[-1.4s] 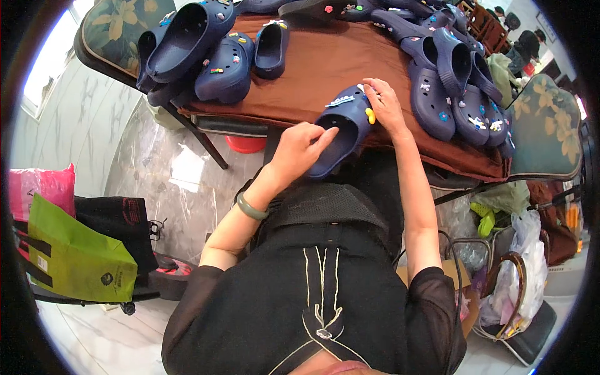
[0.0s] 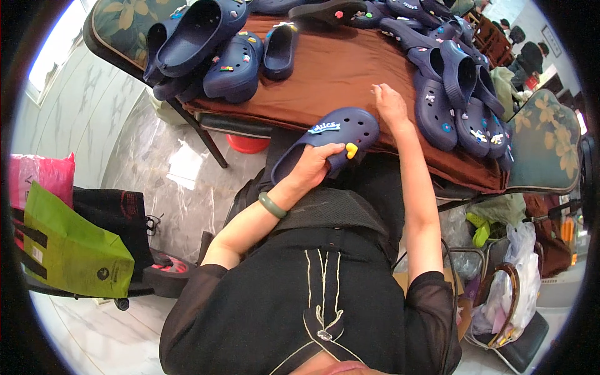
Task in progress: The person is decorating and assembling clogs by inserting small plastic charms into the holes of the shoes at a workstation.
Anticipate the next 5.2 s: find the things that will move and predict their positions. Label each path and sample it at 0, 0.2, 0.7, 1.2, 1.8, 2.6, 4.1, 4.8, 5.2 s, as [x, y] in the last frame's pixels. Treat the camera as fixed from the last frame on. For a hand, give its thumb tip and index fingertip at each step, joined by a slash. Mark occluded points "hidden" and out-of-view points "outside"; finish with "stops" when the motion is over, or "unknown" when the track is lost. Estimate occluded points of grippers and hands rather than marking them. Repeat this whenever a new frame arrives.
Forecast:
navy clog with Alice and heart charms: [328, 142] [327, 141] [315, 151] [319, 146] [315, 120] [314, 116] [314, 114] [309, 117] [309, 118]
white cartoon character charm: [374, 88] [376, 90] [382, 98] [382, 98] [382, 98] [382, 98] [382, 96] [329, 84] [328, 84]
blue Alice name charm: [324, 128] [324, 126] [316, 127] [310, 119] [369, 87] [370, 95] [370, 95] hidden hidden
yellow heart charm: [352, 150] [350, 149] [348, 152] [346, 150] [336, 124] [343, 108] [352, 114] stops
left hand: [343, 145]/[345, 132] [342, 143]/[343, 129] [338, 145]/[337, 128] [334, 142]/[333, 125] [322, 117]/[323, 107] [314, 102]/[319, 99] [315, 104]/[319, 101] stops
right hand: [371, 87]/[375, 89] [368, 94]/[373, 84] [325, 128]/[322, 118] [314, 124]/[317, 120] [365, 86]/[370, 84] [333, 106]/[344, 119] [381, 99]/[384, 93] [340, 88]/[338, 75] [340, 88]/[338, 76]

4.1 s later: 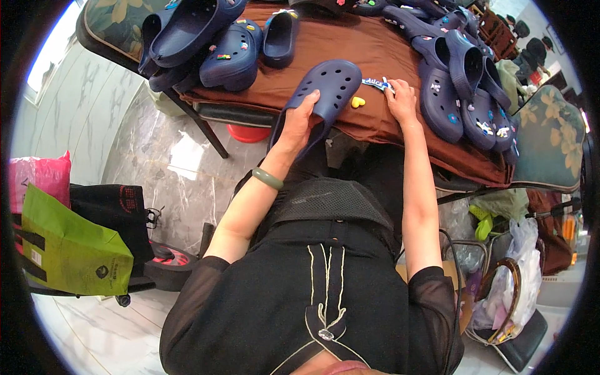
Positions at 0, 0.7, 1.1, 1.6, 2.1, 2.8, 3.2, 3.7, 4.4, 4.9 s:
white cartoon character charm: [387, 85] [332, 71] [331, 71] [351, 78] [342, 74] [344, 73] hidden hidden [350, 76] [338, 67]
blue Alice name charm: [374, 82] hidden hidden hidden hidden [361, 66] [314, 83] [315, 86] [318, 81] [305, 81]
left hand: [318, 93]/[322, 89] [319, 92]/[321, 87] [320, 96]/[322, 91] [332, 103]/[334, 93] [320, 91]/[324, 87] [331, 105]/[331, 91] [335, 112]/[334, 91] [334, 113]/[336, 90] [333, 106]/[334, 92] [321, 94]/[321, 87]
right hand: [386, 89]/[389, 82] [344, 76]/[342, 63] [344, 76]/[342, 63] [346, 82]/[350, 66] [348, 67]/[352, 67] [377, 74]/[377, 68] [329, 83]/[323, 83] [339, 84]/[327, 85] [356, 62]/[346, 55] [354, 102]/[358, 93]

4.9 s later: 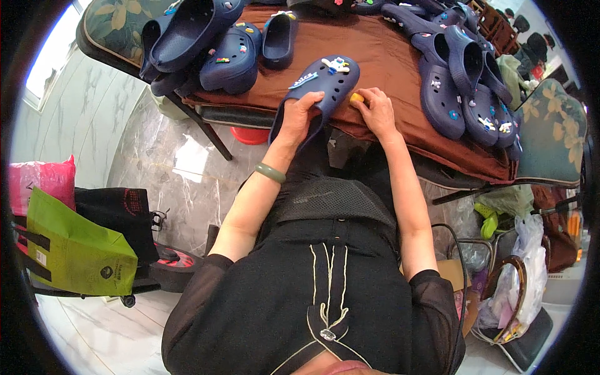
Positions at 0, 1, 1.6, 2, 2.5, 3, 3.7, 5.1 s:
navy clog with Alice and heart charms: [315, 97] [314, 98] [319, 99] [321, 98] [319, 98] [321, 98] [314, 104] outside
white cartoon character charm: [336, 66] [337, 66] [356, 77] [357, 76] [357, 73] [354, 73] [332, 69] outside
blue Alice name charm: [304, 81] [306, 81] [321, 85] [321, 78] [320, 77] [316, 78] [299, 88] hidden
yellow heart charm: [356, 97] [339, 92] [349, 105] [346, 102] [349, 100] [345, 100] [332, 98] hidden
left hand: [320, 93]/[320, 87] [322, 98]/[324, 89] [336, 112]/[338, 96] [336, 109]/[341, 93] [348, 132]/[344, 99] [334, 128]/[335, 112] [322, 140]/[317, 130] [281, 18]/[292, 13]
right hand: [354, 101]/[358, 91] [339, 90]/[346, 89] [348, 105]/[351, 86] [342, 101]/[360, 83] [349, 98]/[359, 86] [348, 101]/[355, 87] [352, 101]/[358, 90] [354, 110]/[358, 103]

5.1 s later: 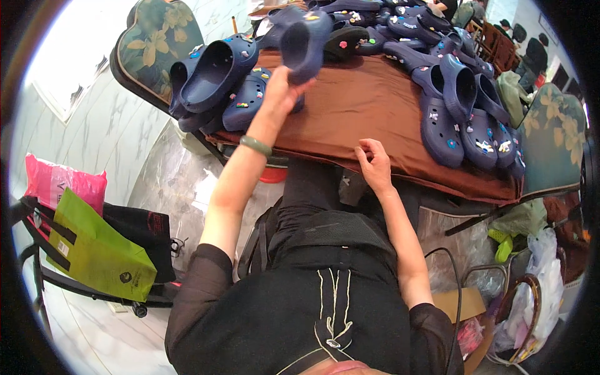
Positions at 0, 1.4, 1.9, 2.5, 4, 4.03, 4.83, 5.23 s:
navy clog with Alice and heart charms: [305, 44] [274, 58] stops
navy clog: [458, 88] [398, 113] [342, 127] [330, 138] stops
white figure charm: hidden [425, 87] [381, 103] hidden [395, 136] stops
blue flower charm: hidden [409, 83] [359, 101] [350, 112] [346, 104] [345, 104] hidden hidden
small pink charm: hidden [426, 107] [364, 124] [350, 137] [353, 136] stops
left hand: [290, 67]/[299, 61] [367, 119]/[370, 123] [321, 110]/[313, 109] [347, 118]/[345, 129] [351, 122]/[353, 125] [350, 123]/[353, 126] [351, 120]/[353, 125] [351, 117]/[354, 117]
right hand: [358, 148]/[362, 142] [363, 143]/[366, 138] [379, 99]/[386, 90] [365, 111]/[369, 108] [344, 100]/[346, 104] [344, 100]/[346, 104] [385, 103]/[385, 100] [370, 116]/[375, 106]

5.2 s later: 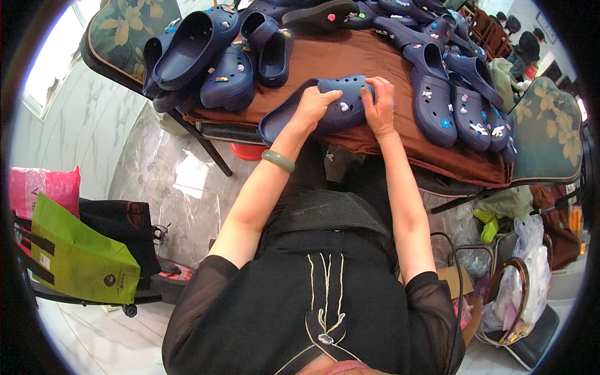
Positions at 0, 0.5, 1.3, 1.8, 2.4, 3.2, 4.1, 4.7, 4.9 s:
navy clog: [317, 109] [315, 105] [318, 103] [323, 102] [332, 46] [321, 52] stops
navy clog: [425, 57] [425, 57] [425, 57] [425, 57] [425, 57] [404, 39] [321, 94] [309, 111] [309, 111]
blue flower charm: hidden hidden hidden hidden hidden hidden [350, 81] [345, 92] [343, 96]
left hand: [341, 91]/[344, 90] [337, 89]/[339, 88] [340, 87]/[341, 90] [297, 147]/[294, 116] [323, 83]/[313, 60] [360, 83]/[356, 71] [287, 87]/[288, 79] [341, 96]/[331, 101] [339, 95]/[329, 101]
right hand: [361, 90]/[366, 80] [338, 96]/[338, 81] [376, 94]/[376, 93] [372, 94]/[374, 97] [406, 78]/[413, 74] [431, 45]/[425, 37] [380, 93]/[382, 84] [339, 79]/[350, 73] [346, 75]/[354, 78]

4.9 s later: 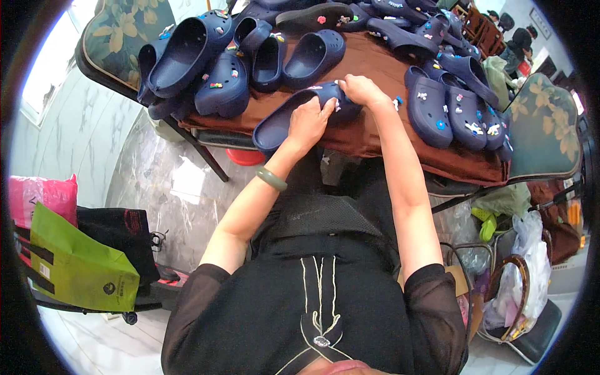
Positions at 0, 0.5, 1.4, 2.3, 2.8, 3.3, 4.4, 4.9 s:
white figure charm: [339, 83] [344, 86] [351, 78] [376, 98] stops
blue flower charm: [337, 101] [343, 97] [347, 97] hidden hidden [378, 107] stops
left hand: [334, 100]/[324, 106] [333, 95]/[324, 102] [332, 93]/[323, 100] [328, 94]/[324, 99] [328, 95]/[321, 101] [326, 90]/[319, 101] [323, 87]/[323, 97] [326, 95]/[322, 96]
right hand: [340, 80]/[348, 82] [340, 84]/[343, 82] [347, 79]/[352, 82] [339, 101]/[336, 90] [354, 82]/[354, 82] [342, 99]/[347, 85] [332, 99]/[328, 91] [351, 79]/[346, 77]

